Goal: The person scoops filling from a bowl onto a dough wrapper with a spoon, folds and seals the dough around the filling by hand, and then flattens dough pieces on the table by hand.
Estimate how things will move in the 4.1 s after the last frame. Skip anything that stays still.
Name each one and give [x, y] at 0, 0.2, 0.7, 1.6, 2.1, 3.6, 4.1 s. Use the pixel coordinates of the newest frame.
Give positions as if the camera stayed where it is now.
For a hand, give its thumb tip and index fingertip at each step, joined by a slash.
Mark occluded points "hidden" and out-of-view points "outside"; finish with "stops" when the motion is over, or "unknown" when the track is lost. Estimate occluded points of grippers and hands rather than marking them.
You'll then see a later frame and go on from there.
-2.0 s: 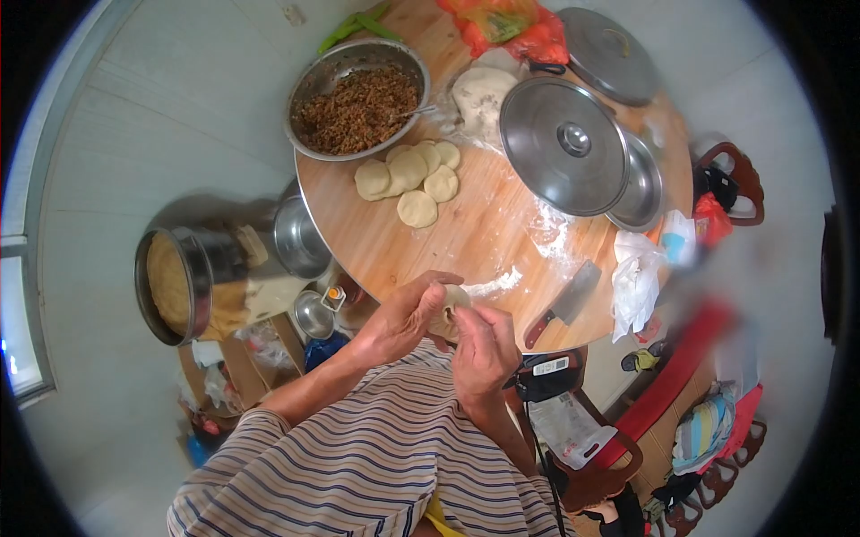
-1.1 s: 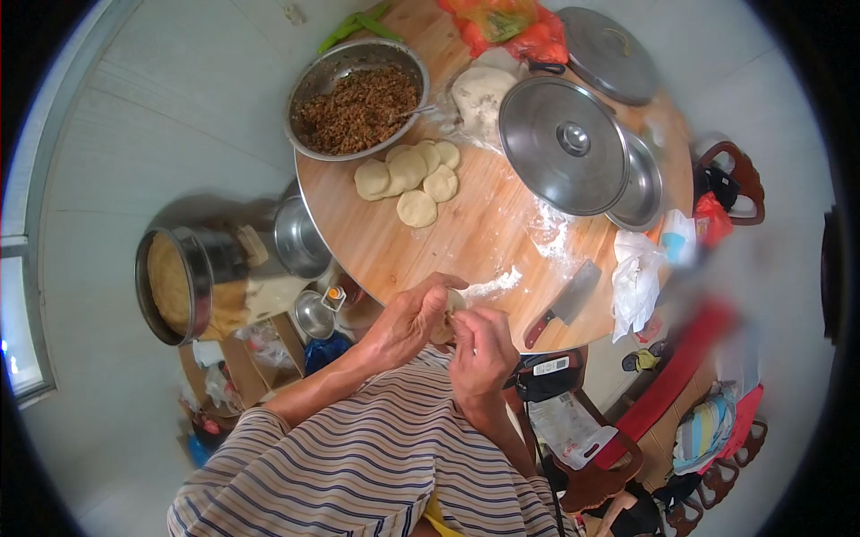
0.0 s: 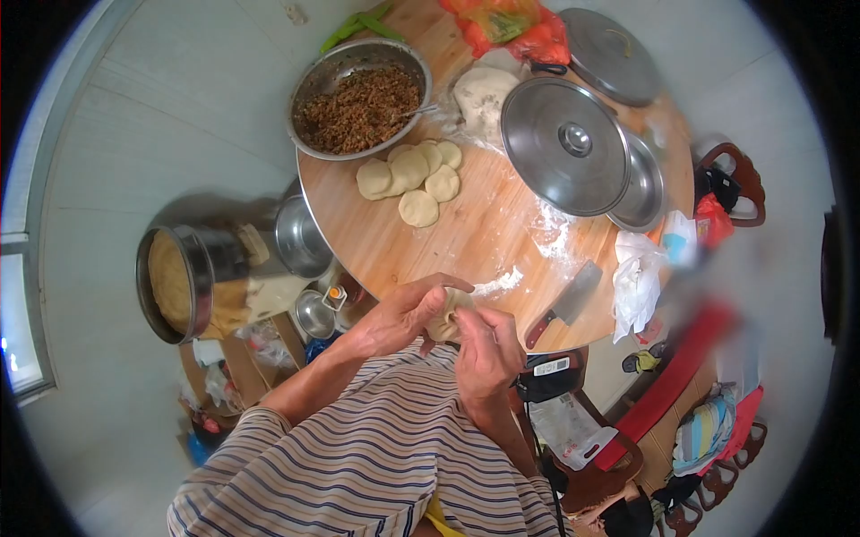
pleated filled bun: [449, 314] [448, 317] [444, 320] [439, 315] [443, 319] [445, 331] [443, 336]
right hand: [460, 317]/[464, 307] [459, 318]/[462, 312] [452, 322]/[454, 314] [454, 320]/[457, 313] [461, 320]/[460, 315] [468, 329]/[459, 323] [462, 331]/[463, 329]

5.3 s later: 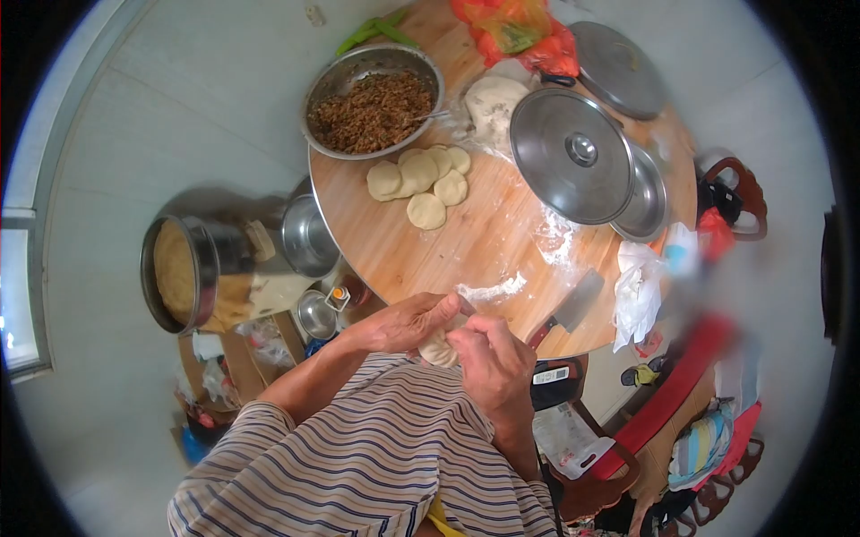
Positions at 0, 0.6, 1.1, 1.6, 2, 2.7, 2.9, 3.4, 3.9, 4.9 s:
pleated filled bun: [441, 345] [450, 342] [447, 350] [444, 360] [460, 342] [466, 336] [466, 329] [486, 330] [503, 327] [512, 307]
left hand: [457, 297]/[468, 320] [454, 301]/[481, 319] [465, 295]/[474, 333] [466, 305]/[456, 358] [448, 293]/[480, 319] [457, 295]/[487, 289] [444, 269]/[488, 285] [453, 273]/[507, 282] [470, 273]/[518, 293] [494, 262]/[520, 284]
right hand: [460, 339]/[460, 334] [470, 339]/[471, 334] [468, 347]/[463, 336] [458, 351]/[465, 346] [443, 374]/[481, 316] [429, 349]/[477, 290] [432, 351]/[479, 290] [445, 357]/[502, 284] [456, 368]/[532, 282] [484, 334]/[538, 276]

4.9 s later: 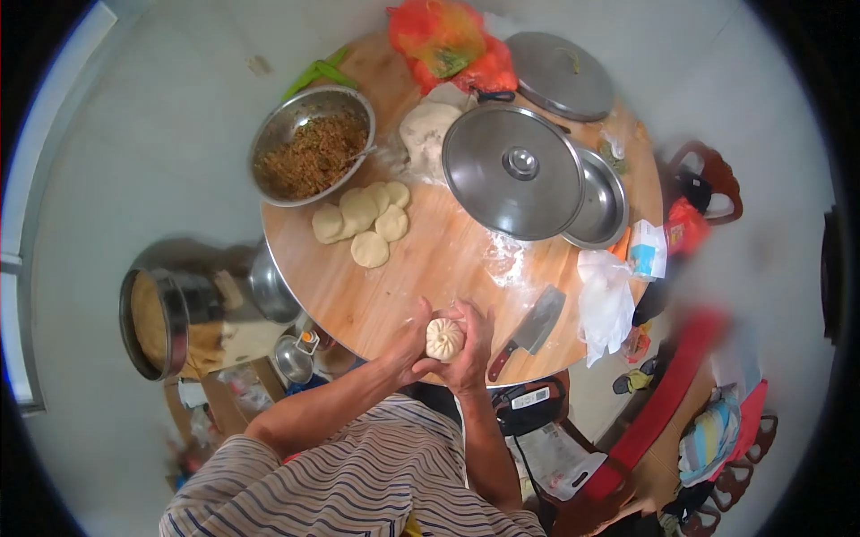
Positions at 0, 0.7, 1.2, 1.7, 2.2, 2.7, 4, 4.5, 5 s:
pleated filled bun: [443, 338] [449, 269] [470, 223] hidden hidden hidden hidden hidden hidden
round dough wrapper: [370, 250] [370, 250] [370, 250] [370, 250] [370, 250] [370, 250] [467, 319] [431, 277] [423, 266]
left hand: [420, 294]/[457, 313] [430, 244]/[456, 259] [456, 210]/[466, 207] [481, 231]/[491, 224] [457, 257]/[465, 244] [359, 282]/[363, 272] [463, 309]/[469, 298] [402, 269]/[410, 261] [402, 305]/[421, 284]
right hand: [411, 369]/[467, 302] [431, 272]/[473, 254] [461, 219]/[483, 209] [519, 230]/[510, 223] [492, 229]/[502, 225] [394, 260]/[409, 252] [477, 323]/[482, 325] [450, 283]/[458, 280] [442, 238]/[456, 215]

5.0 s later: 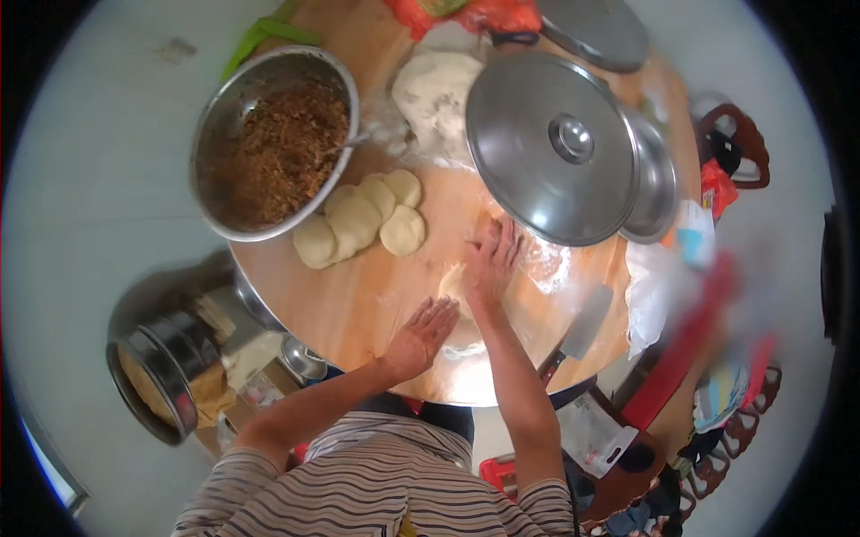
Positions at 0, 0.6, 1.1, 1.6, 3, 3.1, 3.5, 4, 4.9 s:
round dough wrapper: [454, 286] [456, 290] [450, 294] [453, 302] [442, 297] [444, 298] [439, 296] [446, 298] [443, 289]
left hand: [434, 339]/[455, 312] [440, 350]/[457, 325] [439, 337]/[459, 308] [450, 354]/[457, 320] [444, 349]/[453, 317] [447, 346]/[453, 312] [432, 338]/[443, 302] [432, 343]/[430, 307] [439, 335]/[447, 303]
right hand: [473, 243]/[493, 217] [480, 241]/[509, 218] [437, 227]/[454, 195] [487, 256]/[504, 233] [456, 267]/[455, 257] [468, 250]/[474, 236] [445, 235]/[464, 203] [495, 236]/[509, 225] [459, 245]/[475, 226]

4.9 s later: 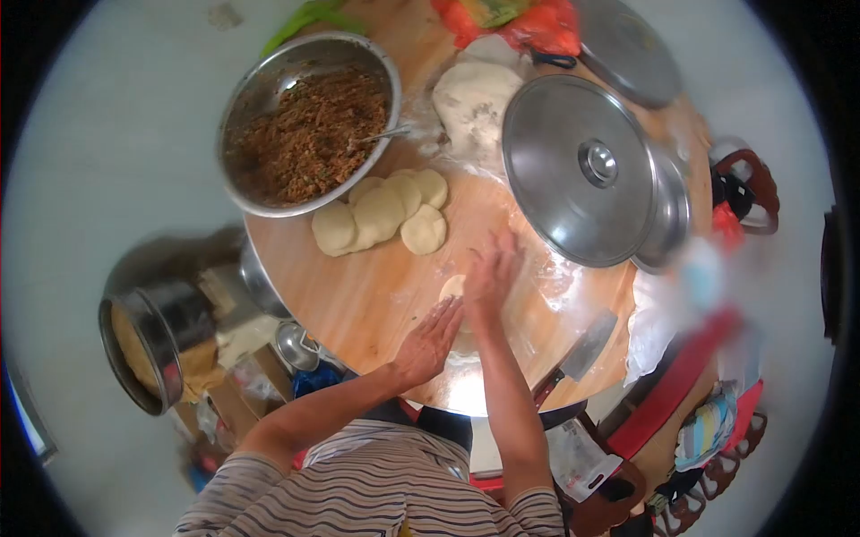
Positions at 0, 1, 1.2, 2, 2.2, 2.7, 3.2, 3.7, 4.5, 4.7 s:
small thick dough disc: [423, 230] [423, 230] [423, 230] [421, 229] [421, 230] [369, 236] [367, 224] stops
left hand: [446, 338]/[459, 307] [416, 314]/[411, 276] [386, 289]/[371, 245] [342, 237]/[318, 208] [345, 236]/[323, 210] [321, 233]/[314, 215] [362, 261]/[335, 230] [358, 364]/[334, 341] [411, 340]/[406, 319] [436, 332]/[435, 309]
right hand: [479, 251]/[498, 234] [551, 272]/[554, 258] [509, 281]/[512, 266] [423, 223]/[439, 217] [419, 229]/[430, 226] [373, 238]/[380, 225] [418, 273]/[425, 260] [500, 295]/[500, 282] [500, 313]/[508, 310] [492, 310]/[499, 312]

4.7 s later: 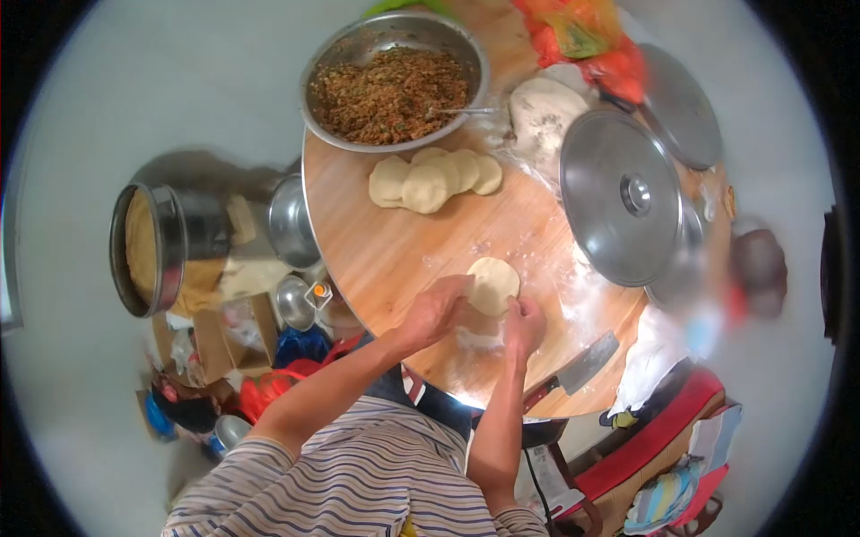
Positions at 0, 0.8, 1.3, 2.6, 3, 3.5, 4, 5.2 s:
round dough wrapper: [492, 286] [473, 286] [466, 291] [476, 295] stops
left hand: [460, 300]/[466, 277] [473, 327]/[485, 303] [467, 332]/[484, 308] [471, 283]/[482, 269] [466, 283]/[474, 267] [470, 254]/[468, 241] [466, 268]/[470, 257] [300, 111]/[333, 115]
right hand: [513, 298]/[518, 304] [514, 243]/[530, 231] [477, 227]/[498, 201] [554, 278]/[568, 265] [546, 276]/[554, 265] [580, 276]/[583, 270] [579, 293]/[581, 286] [494, 230]/[493, 224]

